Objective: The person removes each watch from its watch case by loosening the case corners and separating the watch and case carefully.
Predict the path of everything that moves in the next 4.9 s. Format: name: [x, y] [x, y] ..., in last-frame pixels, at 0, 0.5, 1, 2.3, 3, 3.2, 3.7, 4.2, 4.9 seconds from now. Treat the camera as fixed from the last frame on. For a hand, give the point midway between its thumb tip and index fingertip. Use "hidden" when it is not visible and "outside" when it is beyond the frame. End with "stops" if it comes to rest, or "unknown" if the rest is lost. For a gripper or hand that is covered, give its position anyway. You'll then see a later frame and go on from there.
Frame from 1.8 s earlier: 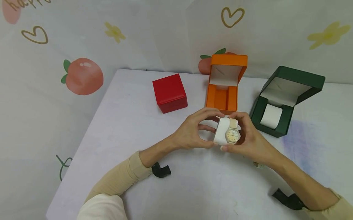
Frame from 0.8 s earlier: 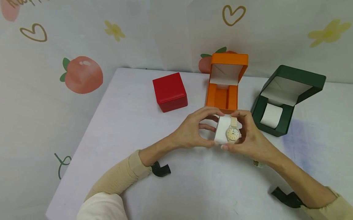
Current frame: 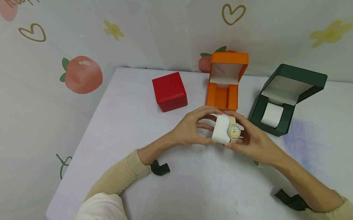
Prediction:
cream round-faced wristwatch: [234, 130] [234, 130] [234, 127] [237, 128] [237, 133] [236, 134] [235, 135] [235, 138] [234, 139]
white watch cushion: [222, 129] [221, 131] [222, 133] [216, 129] [216, 127] [216, 128] [217, 127] [217, 126] [219, 117]
left hand: [218, 128] [218, 129] [218, 131] [212, 127] [211, 126] [212, 126] [213, 126] [212, 124] [213, 115]
right hand: [225, 129] [229, 129] [228, 127] [234, 123] [233, 126] [233, 127] [230, 130] [230, 134] [230, 134]

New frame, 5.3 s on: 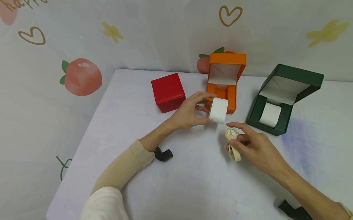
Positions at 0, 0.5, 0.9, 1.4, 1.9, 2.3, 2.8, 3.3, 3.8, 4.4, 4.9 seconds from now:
cream round-faced wristwatch: [232, 141] [230, 144] [229, 145] [227, 147] [226, 148] [226, 149] [227, 149] [228, 147] stops
white watch cushion: [218, 110] [221, 107] [222, 105] [223, 104] [223, 102] [224, 101] [222, 97] stops
left hand: [213, 108] [216, 105] [217, 103] [219, 102] [219, 100] [220, 100] [217, 96] stops
right hand: [228, 135] [226, 139] [224, 140] [223, 141] [223, 143] [223, 145] [224, 144] [226, 143] [227, 141] stops

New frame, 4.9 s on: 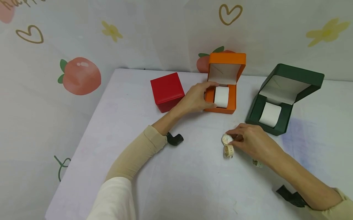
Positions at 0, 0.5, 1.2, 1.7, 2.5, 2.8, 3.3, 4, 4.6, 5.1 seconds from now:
left hand: [217, 96] [217, 95] [217, 95] [217, 95] [217, 95] [217, 95] [217, 95] [215, 98] [211, 99] [200, 97]
right hand: [228, 140] [228, 140] [229, 141] [229, 141] [228, 141] [228, 140] [227, 140] [230, 137] [230, 127] [225, 115]

